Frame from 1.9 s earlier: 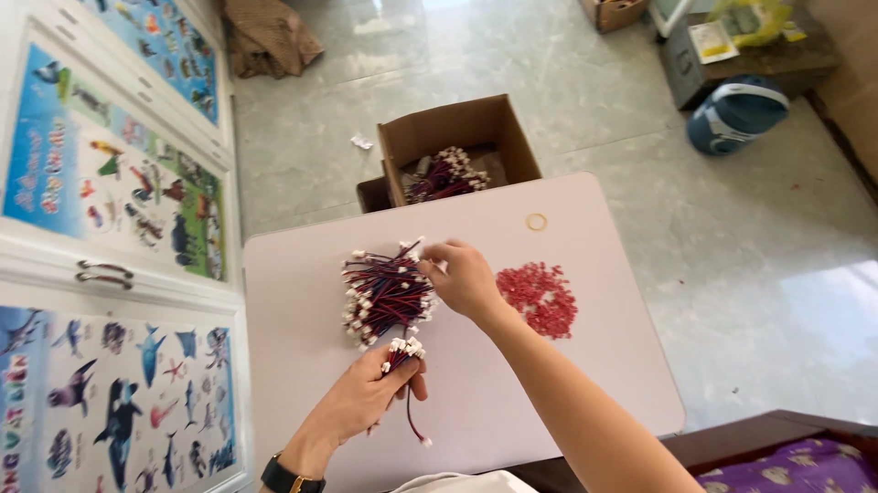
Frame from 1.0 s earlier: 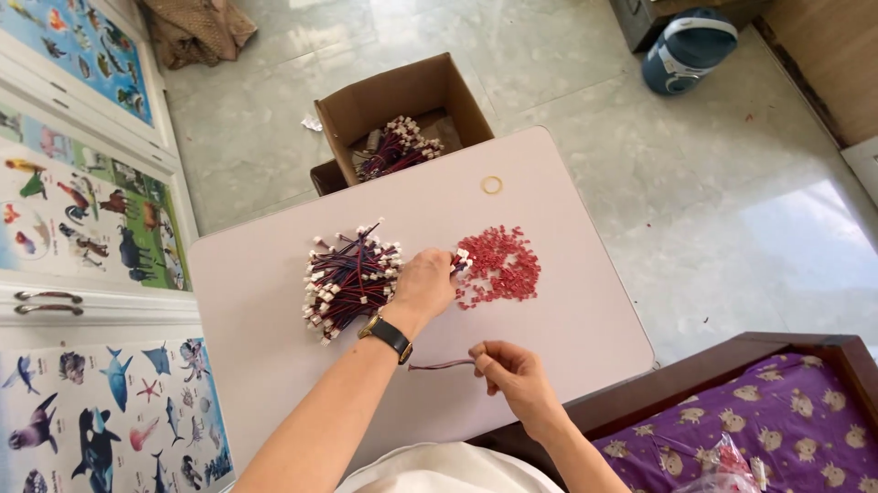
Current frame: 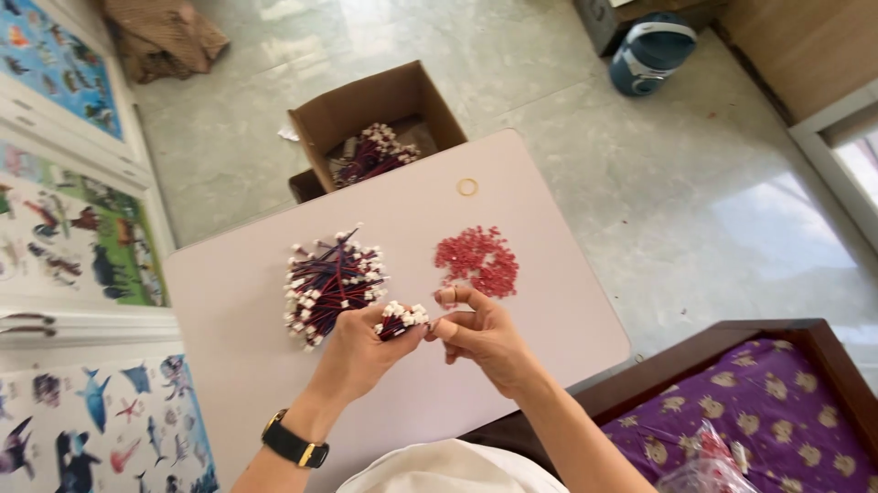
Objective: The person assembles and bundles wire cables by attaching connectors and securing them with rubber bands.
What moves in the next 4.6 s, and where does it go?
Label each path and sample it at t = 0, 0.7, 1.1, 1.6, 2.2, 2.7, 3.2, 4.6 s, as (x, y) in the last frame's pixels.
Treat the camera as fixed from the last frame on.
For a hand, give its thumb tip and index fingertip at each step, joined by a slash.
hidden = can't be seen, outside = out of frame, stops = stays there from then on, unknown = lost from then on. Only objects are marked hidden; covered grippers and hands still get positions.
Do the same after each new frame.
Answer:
bundle of wires with white connectors: (398, 322) (396, 314) (343, 345) (297, 289) (448, 269) (418, 274) (433, 307) (335, 336)
single red and blue wire: hidden hidden hidden hidden (446, 346) (441, 319) hidden (368, 394)
left hand: (422, 329)/(423, 327) (414, 332)/(415, 327) (360, 343)/(370, 357) (330, 289)/(328, 305) (448, 282)/(437, 277) (444, 295)/(436, 290) (445, 316)/(441, 309) (354, 336)/(363, 348)
right hand: (440, 321)/(436, 313) (424, 324)/(419, 338) (363, 263)/(371, 262) (361, 270)/(370, 269) (486, 341)/(480, 348) (473, 318)/(464, 319) (470, 306)/(456, 307) (398, 263)/(394, 257)

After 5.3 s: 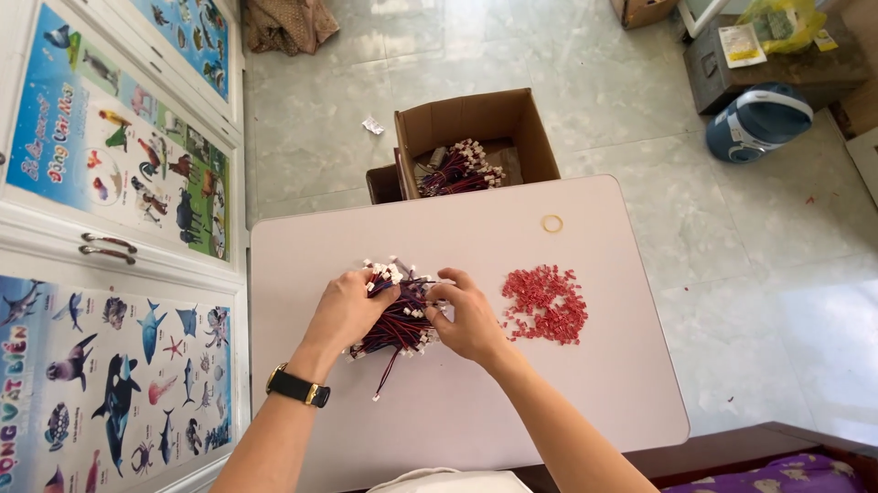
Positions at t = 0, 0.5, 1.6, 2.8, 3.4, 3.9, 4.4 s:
bundle of wires with white connectors: (380, 281) (472, 290) (486, 326) (461, 349) (473, 355) (461, 351) (454, 344)
left hand: (397, 288)/(387, 284) (469, 301)/(466, 292) (500, 352)/(487, 351) (481, 366)/(478, 356) (478, 368)/(476, 356) (484, 361)/(481, 355) (480, 354)/(477, 348)
right hand: (427, 310)/(430, 294) (486, 381)/(484, 383) (504, 355)/(494, 363) (495, 353)/(483, 363) stops

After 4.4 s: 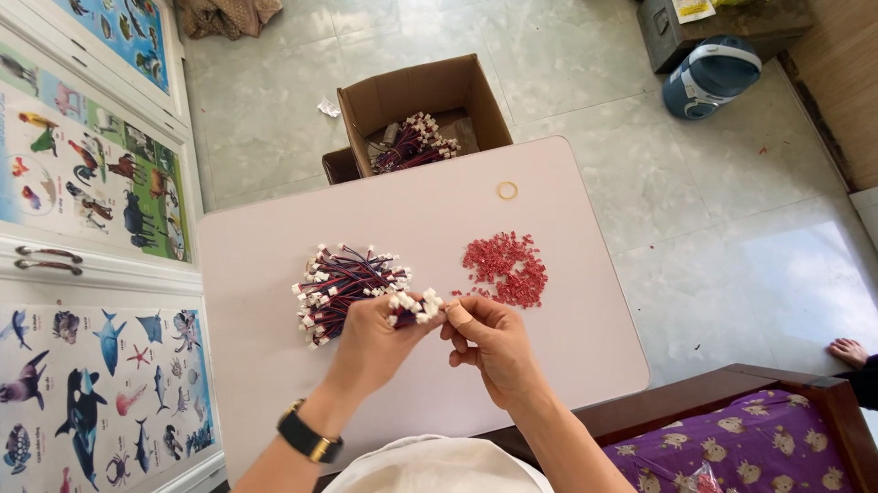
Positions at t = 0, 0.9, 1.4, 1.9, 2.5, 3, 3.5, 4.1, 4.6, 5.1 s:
bundle of wires with white connectors: (410, 310) (291, 298) (470, 274) (455, 283) (429, 298) (414, 312) (383, 333) (347, 326) (323, 321) (362, 283)
single red and blue wire: hidden hidden (435, 359) (439, 323) hidden hidden hidden hidden hidden hidden
left hand: (437, 316)/(434, 311) (324, 295)/(320, 314) (450, 286)/(449, 280) (458, 300)/(450, 294) (449, 311)/(437, 304) (426, 322)/(430, 305) (405, 349)/(400, 346) (371, 343)/(374, 338) (345, 333)/(350, 338) (379, 291)/(371, 291)
right hand: (454, 309)/(444, 320) (390, 282)/(391, 277) (471, 357)/(467, 352) (472, 306)/(463, 314) (467, 307)/(460, 292) (448, 307)/(443, 318) (431, 340)/(425, 347) (400, 331)/(398, 339) (384, 295)/(390, 291) (451, 276)/(445, 272)

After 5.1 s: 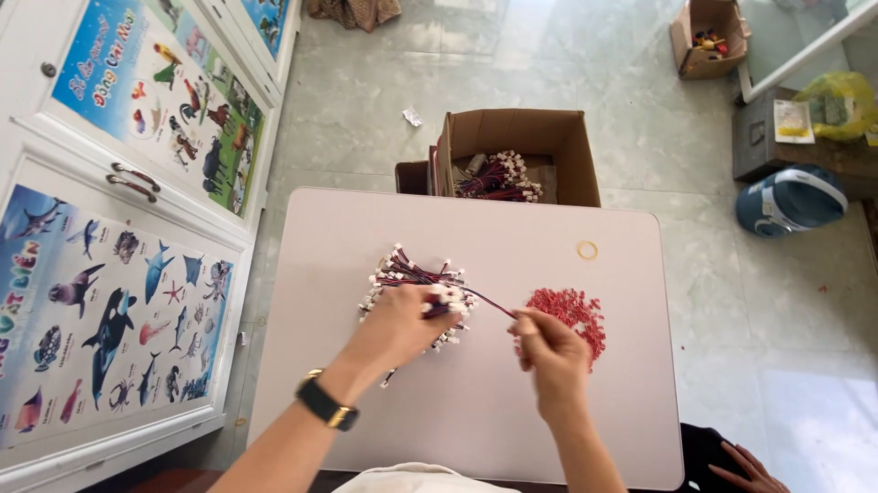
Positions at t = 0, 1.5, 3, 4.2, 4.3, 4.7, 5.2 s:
bundle of wires with white connectors: (442, 303) (536, 331) (463, 355) (448, 341) (437, 354) (458, 340) (531, 330)
single red and blue wire: (483, 299) (488, 371) hidden (420, 408) (408, 412) hidden hidden
single red and blue wire: hidden hidden hidden hidden hidden (447, 266) (575, 321)
left hand: (458, 317)/(446, 313) (517, 335)/(514, 329) (474, 371)/(481, 358) (464, 371)/(463, 367) (453, 374)/(448, 376) (474, 358)/(468, 356) (511, 336)/(517, 328)
right hand: (523, 324)/(516, 316) (530, 362)/(519, 367) (499, 366)/(488, 364) (471, 363)/(463, 371) (472, 351)/(466, 358) (470, 266)/(468, 264) (645, 326)/(625, 329)

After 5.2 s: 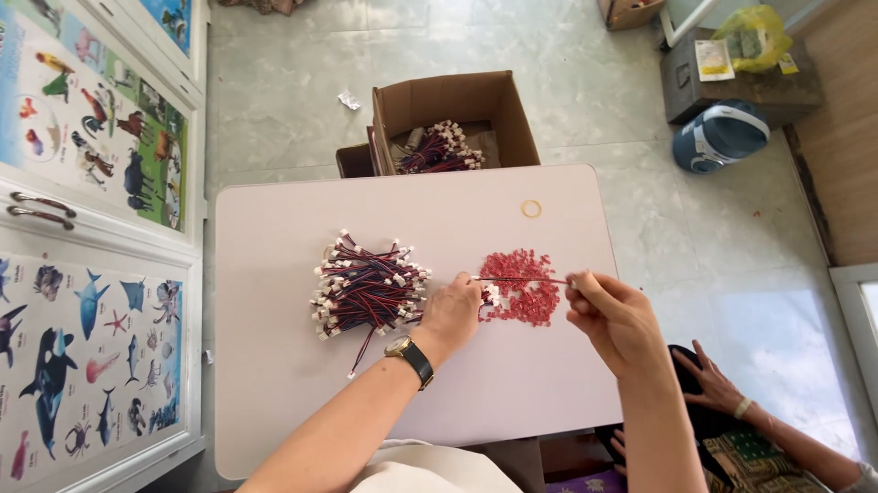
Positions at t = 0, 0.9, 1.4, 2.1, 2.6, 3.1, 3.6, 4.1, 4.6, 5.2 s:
bundle of wires with white connectors: (487, 296) (409, 318) (404, 329) (401, 328) (403, 331) (392, 319) (345, 334) (424, 305) (494, 289) (437, 340)
single red and blue wire: (521, 279) hidden hidden hidden hidden hidden (358, 394) hidden hidden hidden
single red and blue wire: hidden hidden hidden hidden hidden hidden hidden (479, 305) (519, 375) hidden
left hand: (468, 305)/(473, 297) (426, 324)/(428, 310) (428, 335)/(422, 330) (420, 340)/(415, 334) (423, 340)/(420, 329) (415, 341)/(417, 334) (362, 338)/(370, 349) (427, 321)/(422, 318) (486, 308)/(477, 300) (440, 351)/(441, 338)
right hand: (586, 273)/(570, 279) (451, 320)/(445, 329) (445, 325)/(439, 329) (447, 325)/(436, 337) (445, 326)/(438, 339) (429, 332)/(418, 341) (385, 283)/(391, 276) (529, 317)/(522, 313) (563, 355)/(554, 347) (466, 338)/(458, 338)

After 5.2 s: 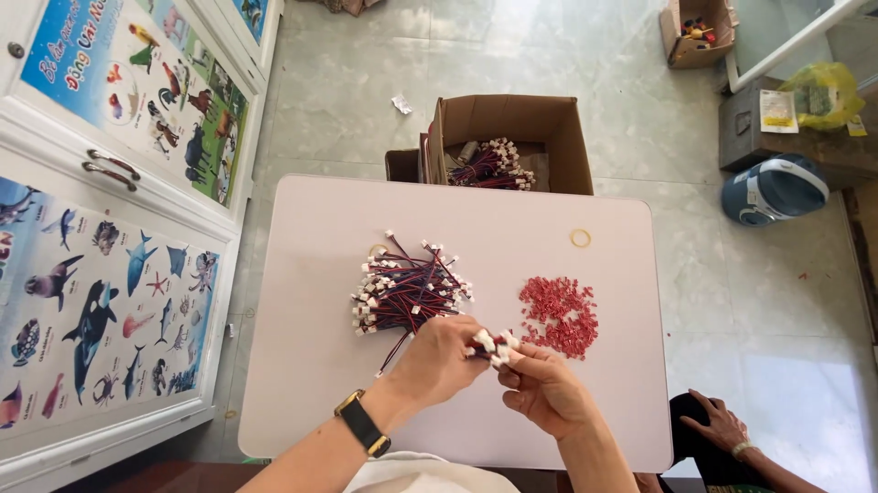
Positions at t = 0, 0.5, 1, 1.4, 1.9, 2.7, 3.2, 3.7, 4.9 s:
bundle of wires with white connectors: (488, 348) (458, 334) (463, 346) (453, 333) (491, 321) (520, 311) (521, 312) (490, 331) (445, 331)
single red and blue wire: hidden hidden hidden hidden (483, 270) (540, 382) (506, 362) hidden hidden
left hand: (490, 358)/(493, 346) (476, 351)/(479, 337) (470, 355)/(478, 339) (471, 354)/(463, 351) (499, 340)/(492, 330) (509, 322)/(507, 314) (527, 328)/(525, 326) (502, 344)/(499, 329) (465, 339)/(464, 331)
right hand: (511, 351)/(503, 349) (495, 339)/(493, 324) (493, 343)/(485, 351) (477, 342)/(470, 351) (515, 290)/(517, 288) (576, 358)/(565, 360) (540, 339)/(532, 345) (518, 332)/(508, 337) (480, 332)/(470, 340)

